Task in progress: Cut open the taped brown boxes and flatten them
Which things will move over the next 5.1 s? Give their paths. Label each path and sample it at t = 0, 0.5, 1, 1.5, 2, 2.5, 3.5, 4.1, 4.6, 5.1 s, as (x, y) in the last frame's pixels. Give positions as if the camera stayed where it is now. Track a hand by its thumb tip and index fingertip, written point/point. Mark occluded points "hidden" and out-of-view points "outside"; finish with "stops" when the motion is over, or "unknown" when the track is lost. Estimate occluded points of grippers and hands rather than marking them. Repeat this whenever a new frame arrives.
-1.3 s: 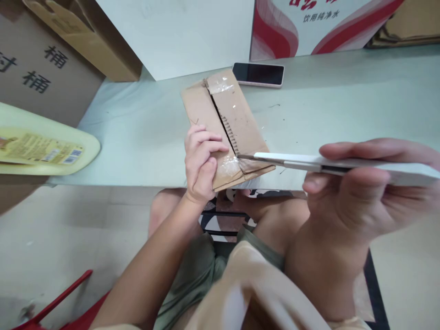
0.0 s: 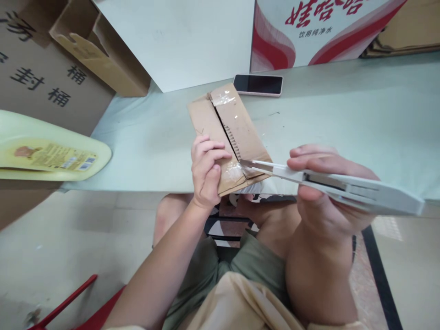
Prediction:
white utility knife: (333, 185) (320, 200) (325, 198) (302, 212) (337, 251) (348, 187) hidden hidden (337, 191) hidden
left hand: (218, 167)/(230, 158) (218, 166)/(230, 159) (218, 168)/(230, 158) (218, 168)/(232, 160) (218, 166)/(232, 159) (239, 184)/(229, 145) (242, 180)/(239, 181) stops
right hand: (287, 190)/(288, 170) (271, 200)/(285, 173) (278, 199)/(287, 178) (263, 216)/(269, 189) (292, 248)/(279, 232) (342, 213)/(377, 176) (316, 211)/(350, 176) (294, 203)/(323, 174) (285, 200)/(294, 173) (371, 205)/(389, 169)

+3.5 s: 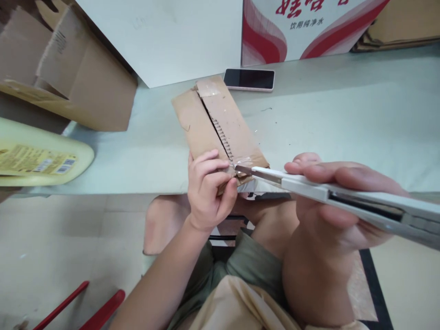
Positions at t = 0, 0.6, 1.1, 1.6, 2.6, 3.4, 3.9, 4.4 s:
small taped brown box with a torn flap edge: (219, 130) (219, 131) (220, 132) (220, 132) (192, 120) (180, 119) (157, 158) (179, 172)
white utility knife: hidden hidden (329, 196) hidden (312, 127) (230, 122) stops
left hand: (233, 180)/(229, 182) (233, 179)/(228, 180) (234, 179)/(228, 180) (233, 181)/(227, 180) (147, 155)/(144, 143) (100, 117)/(102, 116) (129, 120)/(131, 133) (154, 119)/(162, 126)
right hand: (309, 218)/(347, 177) (285, 208)/(316, 176) (275, 205)/(285, 175) unknown

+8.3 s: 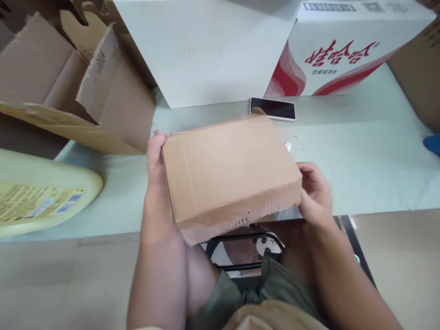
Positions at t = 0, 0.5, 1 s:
small taped brown box with a torn flap edge: (230, 176) (246, 172) (263, 167)
left hand: (156, 127)/(160, 145) (184, 129)/(184, 132) (198, 131)/(203, 137)

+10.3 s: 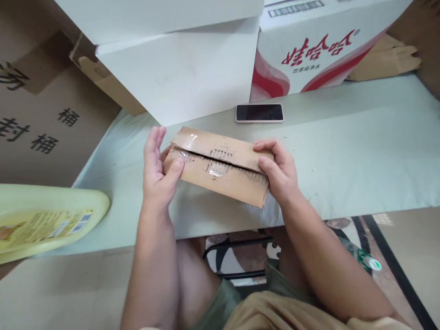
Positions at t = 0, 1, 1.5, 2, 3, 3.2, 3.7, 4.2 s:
small taped brown box with tabbed flaps: (219, 167) (192, 126) (217, 147) (205, 178) (232, 190) (237, 193) stops
white utility knife: (275, 152) (275, 152) (275, 152) (275, 152) (329, 148) (271, 166) (252, 178) (241, 186)
left hand: (185, 162)/(163, 128) (166, 153)/(171, 157) (200, 177)/(206, 188) (168, 160)/(160, 143) (196, 166)/(189, 150) (202, 168)/(196, 152) (202, 171)/(197, 156) (202, 170)/(197, 156)
right hand: (257, 159)/(254, 152) (245, 168)/(232, 137) (252, 166)/(236, 149) (238, 174)/(232, 169) (300, 130)/(288, 133) (243, 162)/(240, 154) (232, 177)/(226, 168) (231, 190)/(213, 180)

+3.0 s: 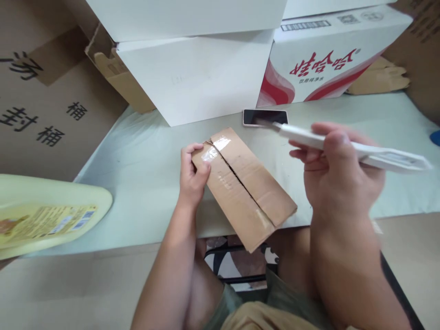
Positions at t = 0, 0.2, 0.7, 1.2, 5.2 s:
small taped brown box with tabbed flaps: (243, 188) (249, 191) (247, 193) (246, 192) (226, 134)
white utility knife: (347, 148) (295, 162) (271, 175) (260, 182) hidden
left hand: (211, 162)/(201, 147) (217, 165)/(208, 149) (216, 168)/(208, 154) (217, 167)/(209, 153) (174, 149)/(182, 151)
right hand: (322, 130)/(306, 133) (269, 157)/(262, 151) (251, 173)/(245, 164) (249, 186)/(232, 176) (243, 177)/(246, 174)

